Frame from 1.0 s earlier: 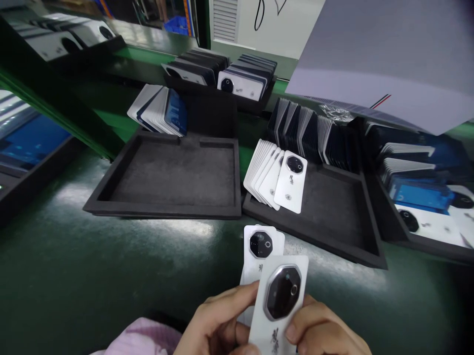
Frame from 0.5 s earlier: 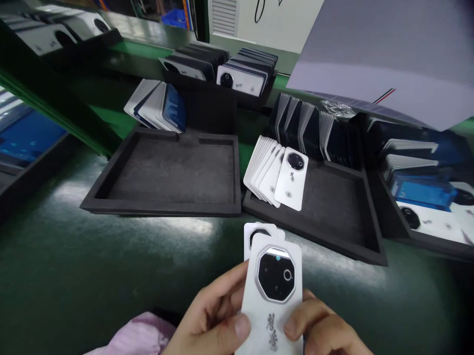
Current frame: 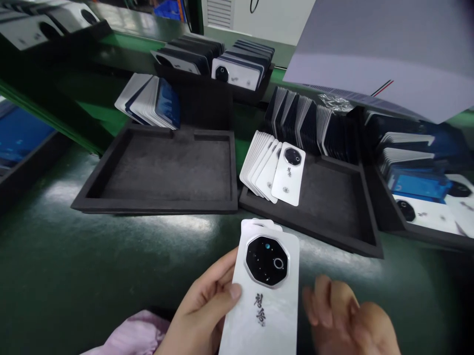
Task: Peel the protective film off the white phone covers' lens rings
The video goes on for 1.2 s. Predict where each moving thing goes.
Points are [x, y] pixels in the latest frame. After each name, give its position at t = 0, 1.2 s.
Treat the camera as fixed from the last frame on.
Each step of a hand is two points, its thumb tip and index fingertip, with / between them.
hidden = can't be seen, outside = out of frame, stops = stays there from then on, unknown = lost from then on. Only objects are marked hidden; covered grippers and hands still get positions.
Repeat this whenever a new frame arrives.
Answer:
white phone cover: [261, 301] [270, 313]
clear lens protective film: [267, 260] [279, 273]
left hand: [244, 277]/[248, 241] [263, 286]/[266, 255]
right hand: [359, 331]/outside [294, 286]/[297, 290]

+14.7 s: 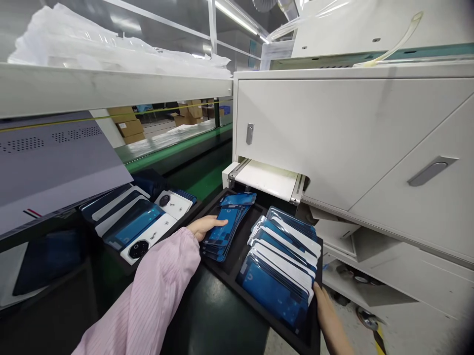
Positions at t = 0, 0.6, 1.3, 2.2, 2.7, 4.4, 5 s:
stack of blue-filmed phone covers: [224, 229] [204, 254] [179, 295] [163, 337] [143, 349] outside [212, 234]
left hand: [230, 220]/[230, 223] [210, 242]/[211, 249] [185, 274]/[187, 278] [147, 321]/[159, 318] [138, 333]/[146, 312] outside [141, 334]/[164, 315]
right hand: [310, 278]/[308, 277] [243, 212]/[244, 202] [215, 254]/[207, 244] [167, 337]/[159, 314] outside/[131, 311] outside [212, 251]/[214, 236]

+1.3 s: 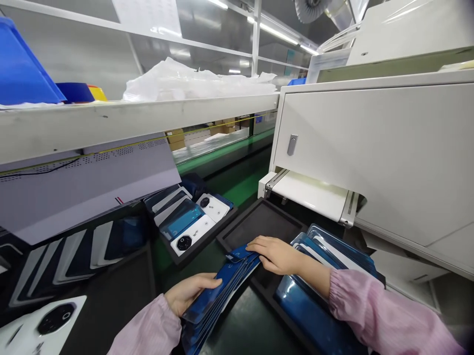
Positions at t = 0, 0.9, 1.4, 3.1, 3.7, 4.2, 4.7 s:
stack of blue-filmed phone covers: [218, 296] [208, 332] [190, 337] outside [251, 244] [240, 258] [244, 253]
left hand: [225, 277]/[227, 281] [195, 312]/[205, 312] [186, 320]/[190, 303] outside [204, 321]/[217, 311] unknown
right hand: [254, 264]/[245, 252] [215, 333]/[205, 308] [166, 354]/[181, 297] outside/[175, 344] [252, 260]/[253, 245] [241, 275]/[247, 247] [237, 337]/[239, 318]

